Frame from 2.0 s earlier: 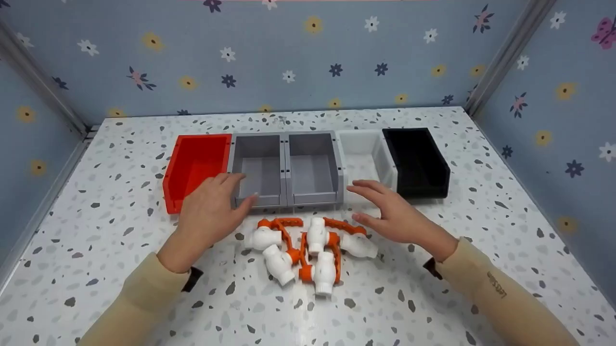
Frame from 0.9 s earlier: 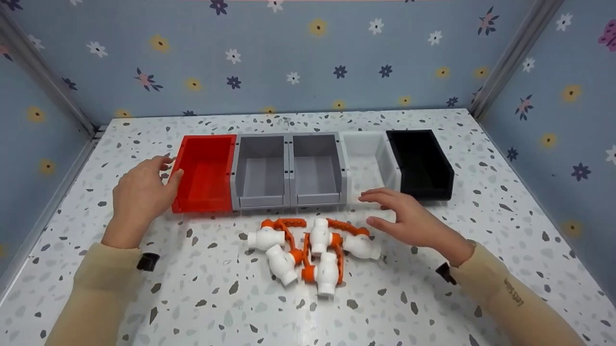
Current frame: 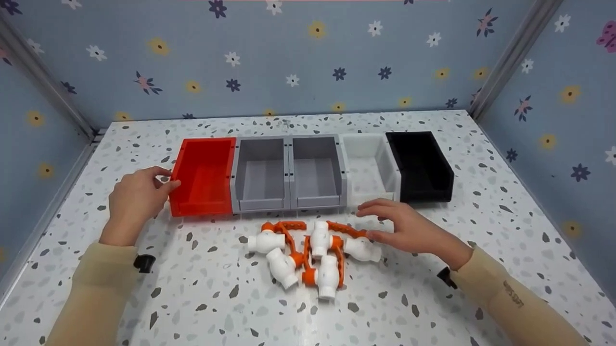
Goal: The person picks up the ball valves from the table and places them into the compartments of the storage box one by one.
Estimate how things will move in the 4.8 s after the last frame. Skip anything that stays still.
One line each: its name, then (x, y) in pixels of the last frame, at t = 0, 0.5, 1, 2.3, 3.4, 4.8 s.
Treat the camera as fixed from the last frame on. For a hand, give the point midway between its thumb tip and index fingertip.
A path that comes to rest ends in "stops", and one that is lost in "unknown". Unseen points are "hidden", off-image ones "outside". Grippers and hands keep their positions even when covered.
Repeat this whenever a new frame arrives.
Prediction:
white ball valve with orange handle: (359, 248) (359, 248) (358, 248) (359, 246) (369, 231) (394, 188)
right hand: (353, 221) (352, 242) (351, 243) (353, 244) (360, 230) (387, 187)

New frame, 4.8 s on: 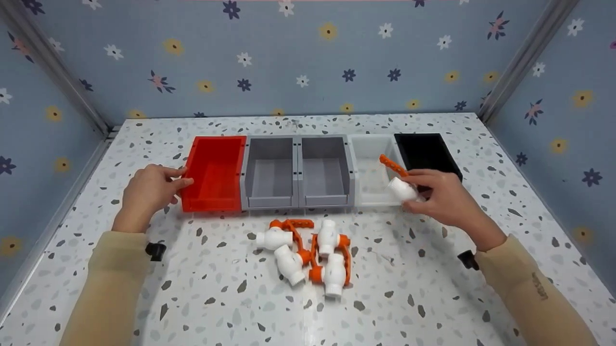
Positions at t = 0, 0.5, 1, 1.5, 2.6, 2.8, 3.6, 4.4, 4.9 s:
white ball valve with orange handle: (402, 188) (411, 178) (417, 169) (418, 162) (423, 164) (422, 167) (420, 177) (424, 182) (425, 178)
right hand: (395, 187) (404, 176) (411, 167) (411, 158) (413, 161) (413, 164) (411, 175) (411, 170) (407, 159)

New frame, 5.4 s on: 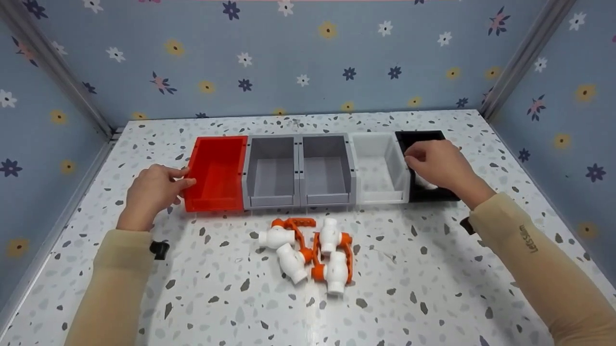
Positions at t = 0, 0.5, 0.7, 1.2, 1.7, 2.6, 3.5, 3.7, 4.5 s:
white ball valve with orange handle: (331, 237) (331, 237) (331, 237) (331, 237) (331, 237) (331, 237) (330, 237) (331, 235) (337, 221)
right hand: (398, 154) (381, 170) (372, 180) (351, 196) (337, 209) (316, 236) (316, 233) (316, 231) (322, 216)

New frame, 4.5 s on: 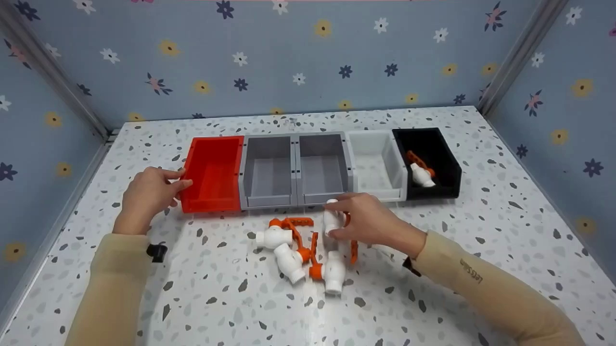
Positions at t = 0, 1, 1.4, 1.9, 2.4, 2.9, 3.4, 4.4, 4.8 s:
white ball valve with orange handle: (335, 220) (348, 197) (356, 185) (366, 174) (372, 165) (370, 159) (368, 156) (367, 160) (368, 162)
right hand: (319, 215) (333, 194) (341, 181) (352, 169) (358, 161) (357, 156) (355, 152) (355, 153) (358, 162)

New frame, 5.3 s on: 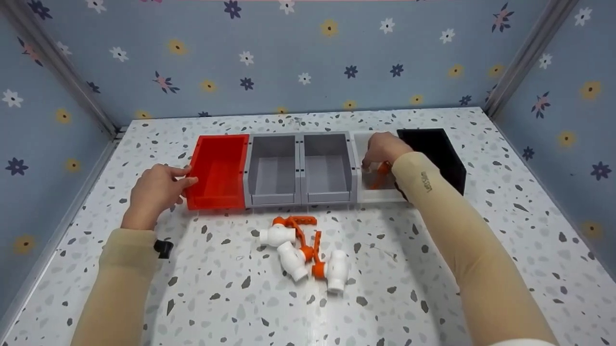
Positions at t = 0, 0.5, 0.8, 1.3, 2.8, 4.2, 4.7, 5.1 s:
right hand: (360, 162) (362, 160) (365, 156) (365, 152) (338, 212) (320, 277) (321, 273) (322, 265)

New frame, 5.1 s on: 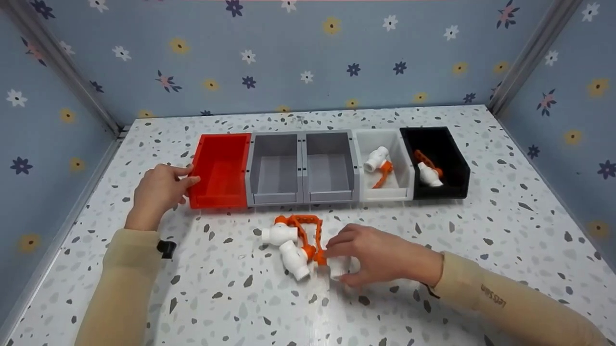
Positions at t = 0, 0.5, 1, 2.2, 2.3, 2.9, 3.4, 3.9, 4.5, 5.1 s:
white ball valve with orange handle: (338, 262) (336, 246) (340, 222) (329, 176) (327, 175) (322, 171) (322, 173) (325, 178) stops
right hand: (324, 264) (324, 248) (326, 222) (313, 176) (312, 173) (309, 166) (311, 168) (311, 174) (314, 171) (310, 160)

